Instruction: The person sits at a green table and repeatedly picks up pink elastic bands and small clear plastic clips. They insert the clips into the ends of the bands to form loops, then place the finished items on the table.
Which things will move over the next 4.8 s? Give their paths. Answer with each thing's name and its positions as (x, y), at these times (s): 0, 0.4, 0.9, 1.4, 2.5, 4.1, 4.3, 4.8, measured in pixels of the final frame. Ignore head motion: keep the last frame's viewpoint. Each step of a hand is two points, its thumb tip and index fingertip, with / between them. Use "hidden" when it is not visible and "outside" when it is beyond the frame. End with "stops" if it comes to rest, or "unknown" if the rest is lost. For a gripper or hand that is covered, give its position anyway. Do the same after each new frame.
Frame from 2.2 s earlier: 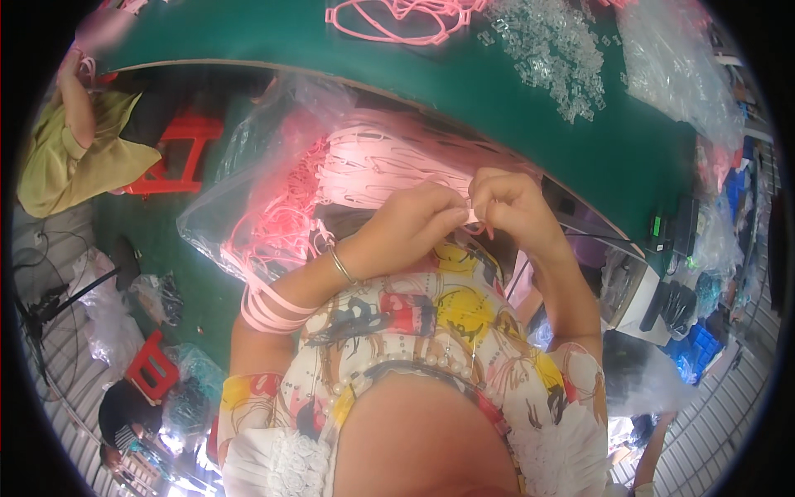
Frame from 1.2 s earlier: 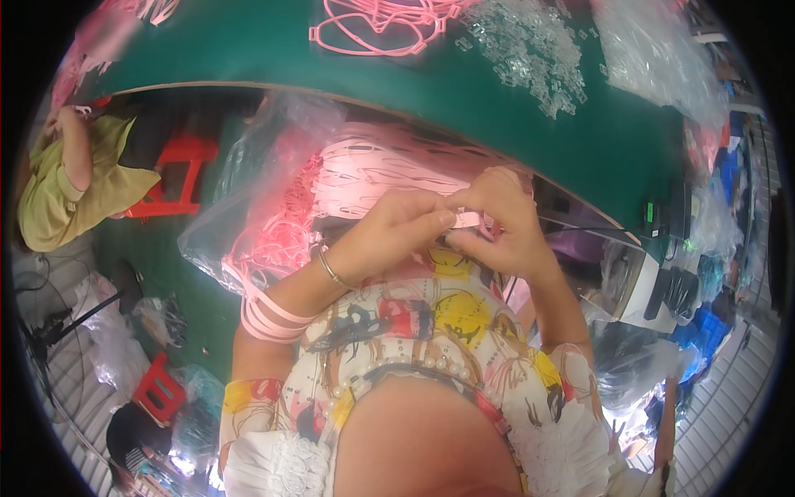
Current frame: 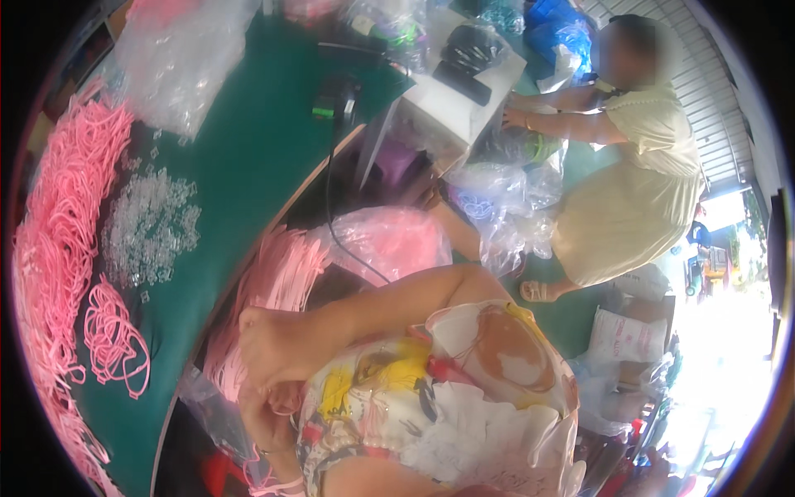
pink goggle frame with strap: (271, 395) (273, 393) (260, 372) (248, 376) (260, 484) hidden hidden hidden
pink goggle frame: (127, 358) (127, 358) (127, 358) (127, 358) (127, 358) (155, 372) (185, 390) (251, 374)
bunch of pink goggle frames with straps: hidden hidden hidden hidden (303, 487) (276, 487) (283, 490) (293, 495)
left hand: (258, 386)/(270, 371) (260, 383)/(270, 369) (254, 378)/(259, 367) (252, 386)/(249, 374) (256, 383)/(242, 361) (184, 367)/(164, 360) (217, 368)/(198, 355) (268, 373)/(262, 361)
right hand: (277, 391)/(273, 385) (266, 387)/(266, 382) (266, 386)/(259, 382) (254, 390)/(246, 387) (259, 488)/(269, 487) (162, 308)/(176, 311) (205, 335)/(218, 341) (283, 244)/(271, 234)

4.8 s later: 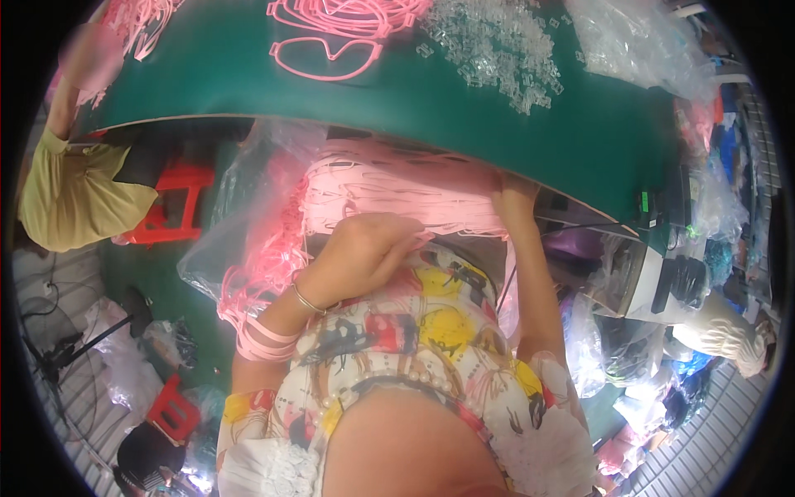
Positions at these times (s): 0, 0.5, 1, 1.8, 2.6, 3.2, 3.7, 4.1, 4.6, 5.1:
pink goggle frame: (416, 234) hidden hidden (452, 224) (422, 242) (363, 251) (351, 255) (364, 262) (385, 248) (356, 259)
light pink elastic strap: hidden hidden hidden (470, 197) (492, 236) (379, 195) (377, 204) (396, 220) (402, 212) (382, 227)
bunch of pink goggle frames with straps: (258, 329) (259, 324) (274, 288) (273, 291) (258, 307) (242, 334) (238, 332) (245, 331) (249, 334) (246, 344)
left hand: (408, 243)/(417, 230) (413, 233)/(417, 225) (446, 205)/(449, 198) (448, 224)/(450, 218) (428, 231)/(439, 222) (372, 231)/(390, 231) (367, 236)/(382, 242) (373, 240)/(385, 249) (390, 228)/(397, 226) (355, 237)/(365, 242)
right hand: (496, 180)/(499, 163) (480, 154)/(482, 143) (491, 183)/(489, 168) (516, 215)/(511, 201) (548, 272)/(521, 262) (422, 224)/(408, 244) (415, 231)/(421, 251) (408, 232)/(413, 249) (403, 229)/(413, 218) (397, 215)/(397, 222)

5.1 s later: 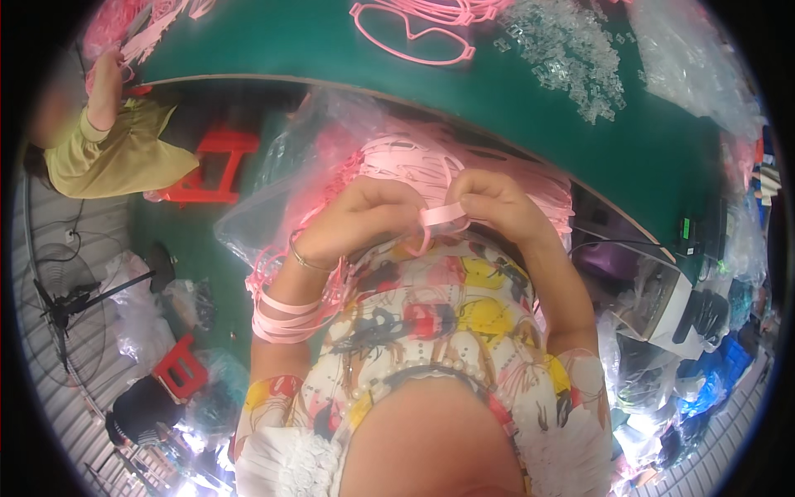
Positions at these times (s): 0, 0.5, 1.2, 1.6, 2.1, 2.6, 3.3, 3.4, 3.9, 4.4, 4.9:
pink goggle frame: (420, 239) (409, 241) (402, 249) (409, 250) hidden hidden hidden hidden (435, 232) (429, 231) (419, 208)
light pink elastic strap: (445, 211) (451, 215) (451, 215) (453, 219) (472, 220) (458, 211) (438, 187) (443, 187) (446, 193) (440, 189) (437, 190)
small clear plastic clip: hidden hidden hidden hidden (552, 86) (519, 129) (446, 224) (447, 231) (449, 211) (443, 211) (443, 200)
left hand: (419, 217)/(428, 224) (422, 225)/(421, 230) (411, 231)/(406, 242) (418, 237)/(416, 244) (449, 246)/(451, 247) (446, 231)/(443, 241) (430, 236)/(432, 242) (429, 237)/(431, 243) (428, 228)/(442, 205) (425, 221)/(433, 197) (439, 206)/(441, 199)
right hand: (460, 202)/(458, 209) (473, 196)/(464, 195) (480, 190)/(465, 190) (478, 198)/(466, 192) (554, 94)/(554, 84) (532, 128)/(519, 123) (458, 227)/(448, 222) (459, 231)/(450, 227) (459, 214)/(455, 220) (454, 210)/(455, 214) (453, 203)/(452, 196)

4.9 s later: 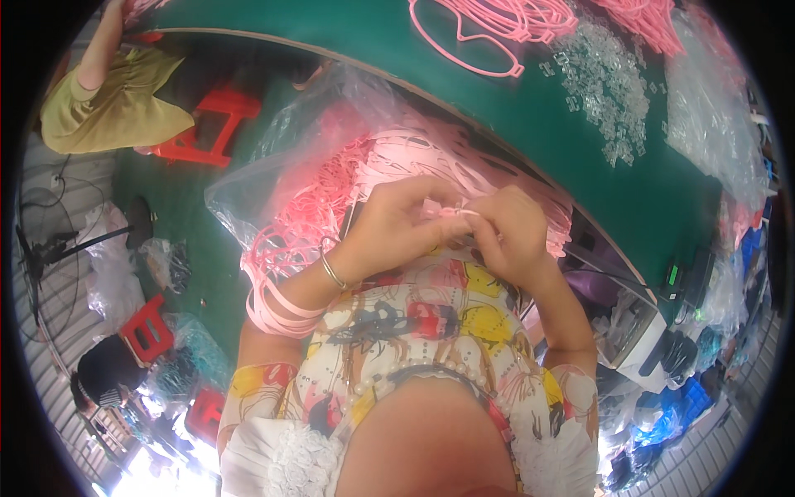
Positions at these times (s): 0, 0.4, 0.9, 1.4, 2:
pink goggle frame: (437, 214) hidden hidden hidden (440, 260)
small clear plastic clip: (463, 210) (461, 223) (460, 236) (459, 234) (453, 214)
left hand: (459, 215)/(461, 208) (448, 237)/(446, 225) (446, 245)/(450, 236) (445, 242)/(449, 246) (443, 193)/(448, 215)
right hand: (472, 215)/(474, 209) (476, 231)/(475, 225) (463, 220)/(464, 237) (465, 220)/(463, 233) (458, 216)/(460, 202)

